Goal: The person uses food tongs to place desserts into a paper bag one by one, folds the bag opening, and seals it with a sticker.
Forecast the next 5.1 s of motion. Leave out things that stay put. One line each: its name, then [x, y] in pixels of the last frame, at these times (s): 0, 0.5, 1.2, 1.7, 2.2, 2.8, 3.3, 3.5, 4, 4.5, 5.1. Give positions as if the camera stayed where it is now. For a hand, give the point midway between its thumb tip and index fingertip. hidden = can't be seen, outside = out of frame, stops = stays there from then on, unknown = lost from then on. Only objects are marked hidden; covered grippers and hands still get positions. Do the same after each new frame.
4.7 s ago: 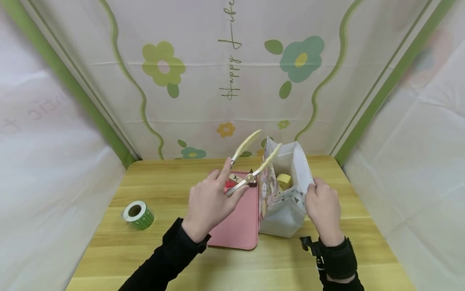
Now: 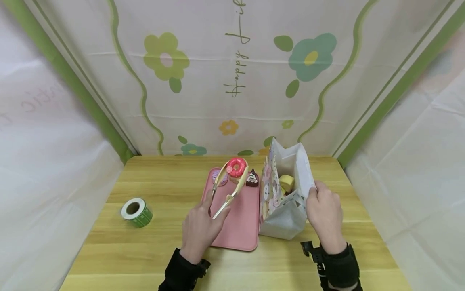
metal food tongs with cream tips: [225, 191] [243, 181] [270, 180] [271, 180] [270, 179] [218, 169] [203, 181] [203, 181] [207, 185] stops
red frosted donut: [236, 168] [264, 154] [293, 159] [291, 172] hidden hidden hidden hidden hidden hidden hidden
left hand: [221, 200] [239, 192] [264, 187] [267, 188] [262, 184] [214, 173] [199, 184] [199, 186] [203, 188] stops

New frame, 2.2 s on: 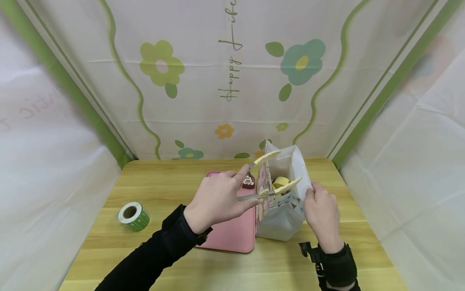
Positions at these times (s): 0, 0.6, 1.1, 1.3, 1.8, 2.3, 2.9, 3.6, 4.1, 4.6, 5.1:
metal food tongs with cream tips: [262, 179] [213, 171] [199, 183] [199, 184] [203, 188] [204, 188] [204, 189] [204, 189] [204, 188] stops
left hand: [255, 185] [209, 175] [195, 187] [195, 188] [199, 190] [200, 192] stops

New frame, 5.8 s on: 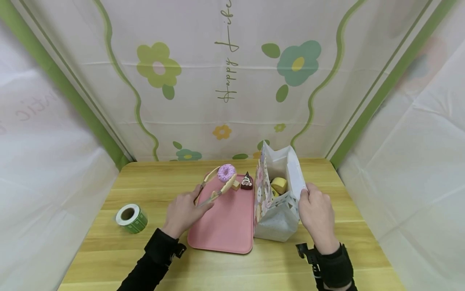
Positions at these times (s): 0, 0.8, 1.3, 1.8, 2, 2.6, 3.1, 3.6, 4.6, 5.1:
metal food tongs with cream tips: [210, 188] [220, 195] [229, 196] [241, 189] [248, 187] [258, 178] [268, 173] [256, 163] [219, 189] [220, 191]
purple frosted donut: [227, 172] [238, 172] [249, 172] [265, 161] [273, 160] [276, 164] [283, 164] [277, 191] stops
left hand: [206, 195] [218, 205] [225, 205] [237, 197] [246, 196] [255, 184] [262, 181] [251, 172] [217, 193] [217, 196]

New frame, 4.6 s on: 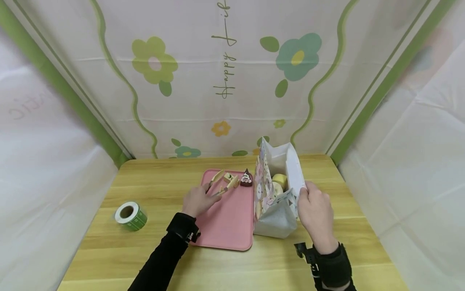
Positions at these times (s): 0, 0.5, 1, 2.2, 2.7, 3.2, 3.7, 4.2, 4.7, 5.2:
metal food tongs with cream tips: [218, 187] [219, 188] [219, 190] [210, 190] [210, 187] [214, 186] [223, 185] [239, 181] [254, 174] [255, 169]
cream rectangular cake: [230, 179] [230, 179] [229, 179] [215, 170] [215, 164] [221, 159] [232, 158] [251, 155] [272, 151] [272, 151]
left hand: [216, 190] [217, 194] [216, 196] [208, 198] [208, 197] [211, 194] [221, 195] [236, 190] [249, 180] [249, 174]

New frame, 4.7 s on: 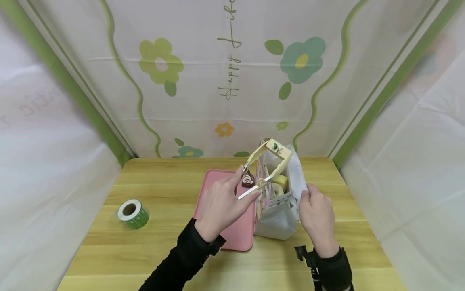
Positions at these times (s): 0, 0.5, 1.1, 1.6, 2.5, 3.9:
metal food tongs with cream tips: [256, 174] [258, 169] [239, 157] [225, 175] [236, 191] [225, 190]
chocolate cake slice: [248, 179] [248, 179] [248, 179] [248, 179] [244, 177] [232, 175]
left hand: [251, 181] [251, 174] [234, 165] [222, 181] [233, 196] [223, 197]

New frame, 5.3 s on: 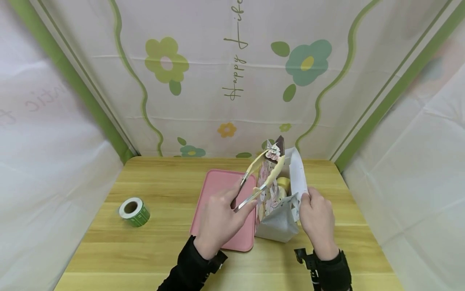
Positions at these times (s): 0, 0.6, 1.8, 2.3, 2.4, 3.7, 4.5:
metal food tongs with cream tips: [254, 183] [263, 190] [259, 185] [225, 208] [222, 211] [212, 193] [205, 193]
chocolate cake slice: [275, 150] [286, 161] hidden hidden hidden hidden hidden
white patterned paper bag: [280, 196] [279, 196] [279, 196] [278, 196] [277, 196] [270, 195] [272, 196]
left hand: [250, 192] [258, 198] [253, 196] [222, 214] [218, 217] [214, 196] [265, 204]
right hand: [306, 193] [306, 193] [306, 193] [303, 192] [301, 192] [289, 191] [295, 184]

